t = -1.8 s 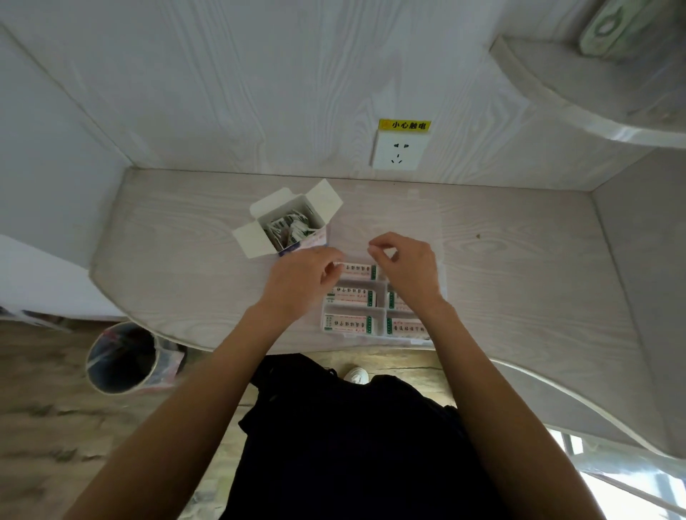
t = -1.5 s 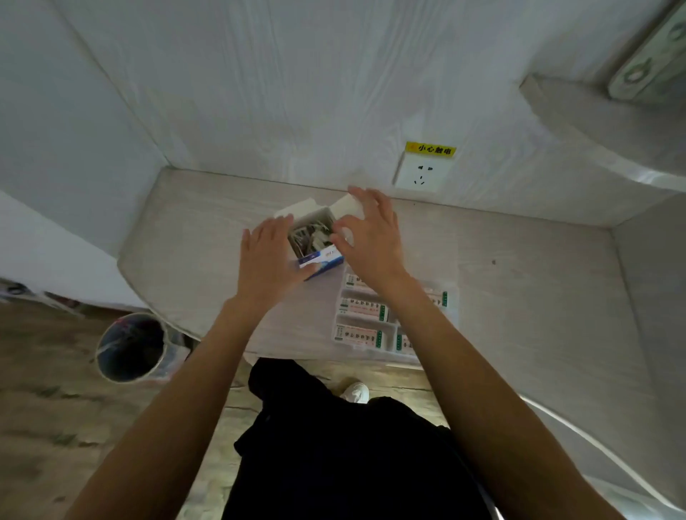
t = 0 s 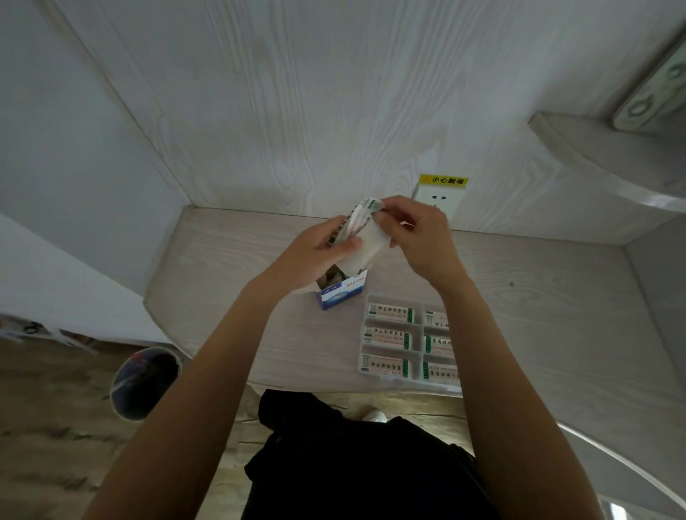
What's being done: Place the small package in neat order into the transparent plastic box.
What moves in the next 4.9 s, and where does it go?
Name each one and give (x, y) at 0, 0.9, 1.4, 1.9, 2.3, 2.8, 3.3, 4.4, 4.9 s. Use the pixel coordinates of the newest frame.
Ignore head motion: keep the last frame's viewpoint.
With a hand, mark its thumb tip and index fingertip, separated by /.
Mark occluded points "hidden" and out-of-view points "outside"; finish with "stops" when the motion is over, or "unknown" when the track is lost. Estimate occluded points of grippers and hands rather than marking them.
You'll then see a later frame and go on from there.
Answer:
bunch of wrapped bandages: (360, 228) (399, 308) (398, 308) (344, 308) (340, 320) (344, 322) (379, 336) (402, 331) (401, 323)
left hand: (361, 237)/(367, 224) (408, 316)/(404, 302) (410, 321)/(406, 306) (358, 319)/(358, 311) (354, 331)/(353, 322) (357, 334)/(356, 325) (392, 353)/(390, 337) (404, 330)/(405, 327) (405, 332)/(406, 327)
right hand: (379, 214)/(370, 207) (425, 314)/(426, 310) (429, 315)/(429, 305) (413, 348)/(413, 334) (390, 351)/(385, 347) (393, 377)/(392, 369) (388, 334)/(390, 331) (416, 330)/(417, 332) (434, 330)/(432, 336)

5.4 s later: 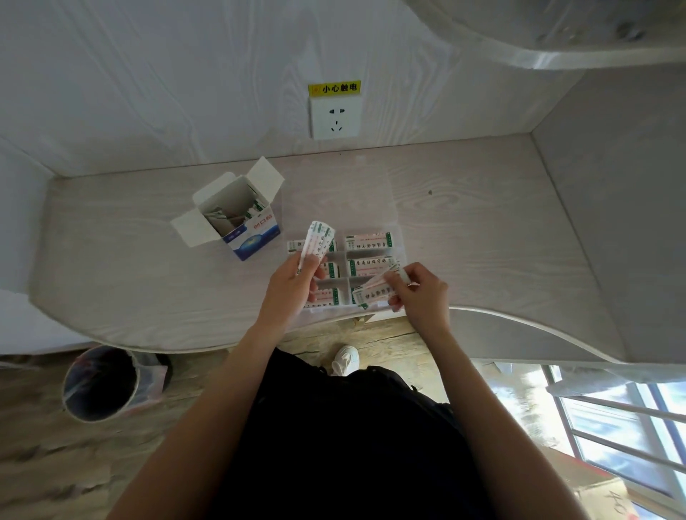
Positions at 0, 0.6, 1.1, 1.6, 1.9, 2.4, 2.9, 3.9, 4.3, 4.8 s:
bunch of wrapped bandages: (316, 247) (339, 257) (366, 282) (368, 282) (368, 279) (370, 280) (368, 279) (338, 264) (313, 262) (311, 259)
left hand: (315, 254)/(321, 252) (339, 263)/(343, 261) (358, 287)/(364, 286) (358, 286)/(356, 281) (356, 284)/(356, 278) (358, 286)/(360, 283) (356, 284)/(358, 278) (327, 264)/(336, 266) (311, 265)/(314, 260) (301, 256)/(314, 249)
right hand: (389, 273)/(395, 283) (386, 267)/(403, 287) (387, 275)/(407, 293) (381, 285)/(405, 289) (391, 282)/(400, 283) (386, 285)/(395, 279) (379, 288)/(383, 276) (349, 260)/(351, 242) (324, 256)/(328, 235) (320, 253)/(321, 241)

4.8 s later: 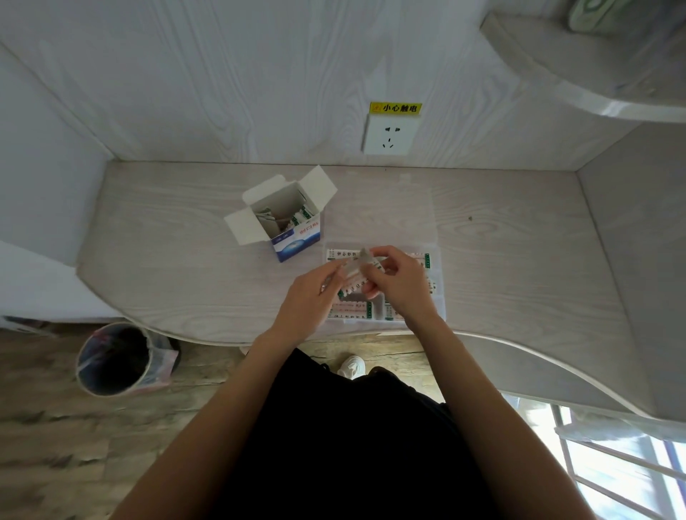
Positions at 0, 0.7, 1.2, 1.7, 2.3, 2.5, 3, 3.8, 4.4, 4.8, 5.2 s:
bunch of wrapped bandages: (357, 271) (351, 268) (348, 279) (353, 274) (348, 282) stops
bunch of wrapped bandages: hidden hidden hidden hidden hidden hidden hidden hidden hidden (318, 207) (364, 247)
left hand: (345, 267)/(357, 261) (343, 270)/(346, 255) (339, 274)/(341, 264) (346, 270)/(343, 258) (340, 274)/(342, 266) (340, 280)/(339, 268) (339, 285)/(330, 274) (283, 237)/(257, 192) (288, 243)/(257, 202) (291, 221)/(268, 181) (364, 245)/(372, 244)
right hand: (362, 265)/(364, 254) (359, 263)/(362, 258) (358, 266)/(359, 263) (367, 260)/(370, 260) (361, 282)/(363, 281) (361, 278)/(365, 269) (353, 275)/(361, 268) (330, 211)/(323, 203) (279, 212)/(276, 203) (335, 197)/(335, 191) (380, 241)/(379, 229)

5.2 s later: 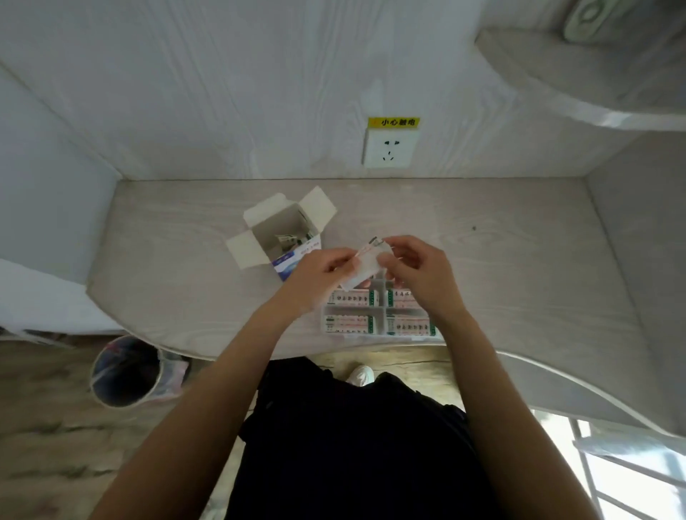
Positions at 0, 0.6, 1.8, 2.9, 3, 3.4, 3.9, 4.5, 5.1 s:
white and blue cardboard box: (287, 236) (287, 236) (287, 236) (287, 236) (287, 236) (287, 236) (287, 236) (282, 225) (303, 246)
bunch of wrapped bandages: (364, 264) (365, 273) (341, 249) (355, 272) stops
left hand: (365, 262)/(373, 261) (367, 276)/(369, 266) (334, 248)/(334, 242) (349, 267)/(344, 257) (349, 268)/(342, 257) (345, 267)/(341, 258) (346, 266)/(348, 256) (285, 237)/(260, 206) (310, 273)/(294, 226)
right hand: (381, 258)/(379, 245) (385, 267)/(384, 259) (366, 261)/(358, 255) (367, 265)/(367, 258) (376, 262)/(377, 257) (384, 259)/(382, 264) (373, 262)/(370, 259) (311, 219)/(307, 211) (325, 262)/(313, 250)

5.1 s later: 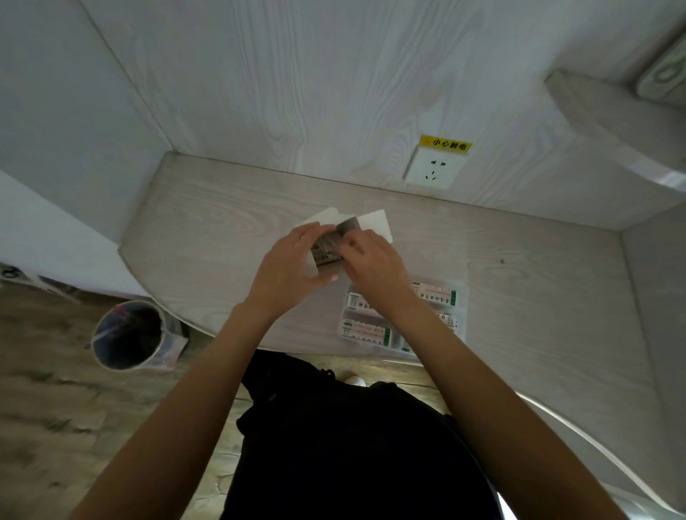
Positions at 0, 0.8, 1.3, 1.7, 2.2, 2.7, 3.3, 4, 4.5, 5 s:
white and blue cardboard box: (336, 246) (318, 224) (321, 223) (321, 223) (321, 223) (321, 223) (322, 226) (339, 206) (346, 208) (337, 216)
bunch of wrapped bandages: hidden (361, 235) (386, 284) (370, 294) (366, 307) (372, 308) stops
bunch of wrapped bandages: hidden hidden hidden hidden hidden hidden (319, 230) hidden hidden (383, 216)
left hand: (337, 274)/(330, 225) (319, 240)/(304, 200) (393, 276)/(399, 277) (370, 288)/(371, 280) (358, 302)/(357, 293) (361, 282)/(353, 276) (310, 255)/(310, 205) (313, 232)/(324, 182) (326, 237)/(332, 184) (323, 247)/(318, 195)
right hand: (352, 265)/(343, 251) (382, 237)/(380, 231) (415, 284)/(410, 276) (394, 292)/(392, 288) (386, 299)/(387, 295) (396, 282)/(397, 277) (356, 228)/(355, 226) (347, 214)/(343, 216) (370, 244)/(351, 230) (404, 215)/(404, 199)

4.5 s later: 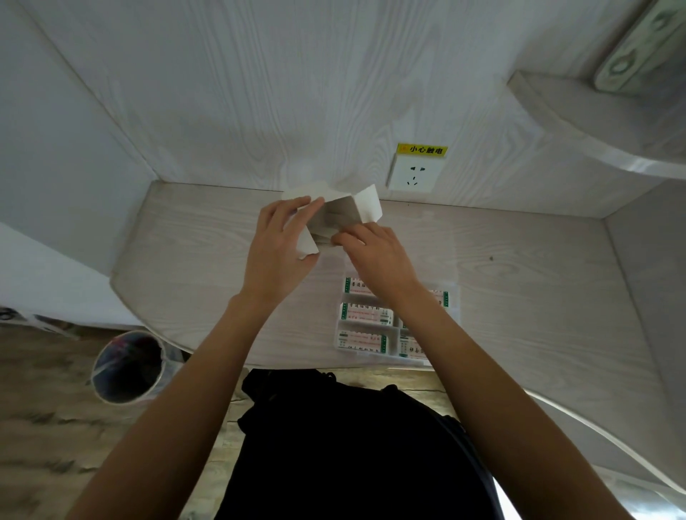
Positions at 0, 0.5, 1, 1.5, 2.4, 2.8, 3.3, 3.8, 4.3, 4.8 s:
white and blue cardboard box: (330, 220) (322, 229) (307, 244) stops
bunch of wrapped bandages: hidden (366, 225) (372, 238) (382, 250) (364, 299) (357, 299) (367, 292) (405, 301) (397, 294) (407, 290)
left hand: (313, 250)/(313, 198) (311, 261)/(301, 210) (308, 272)/(281, 225) (381, 266)/(377, 255) (372, 283)/(369, 275) (366, 281)/(365, 273) (371, 284)/(367, 262) (420, 304)/(419, 288) (399, 284)/(404, 284) (411, 285)/(406, 272)
right hand: (357, 253)/(338, 241) (387, 222)/(385, 207) (391, 249)/(393, 234) (397, 268)/(395, 262) (456, 286)/(455, 277) (441, 282)/(434, 277) (430, 285)/(426, 279) (416, 287)/(418, 275) (455, 302)/(456, 300) (433, 310)/(441, 315)

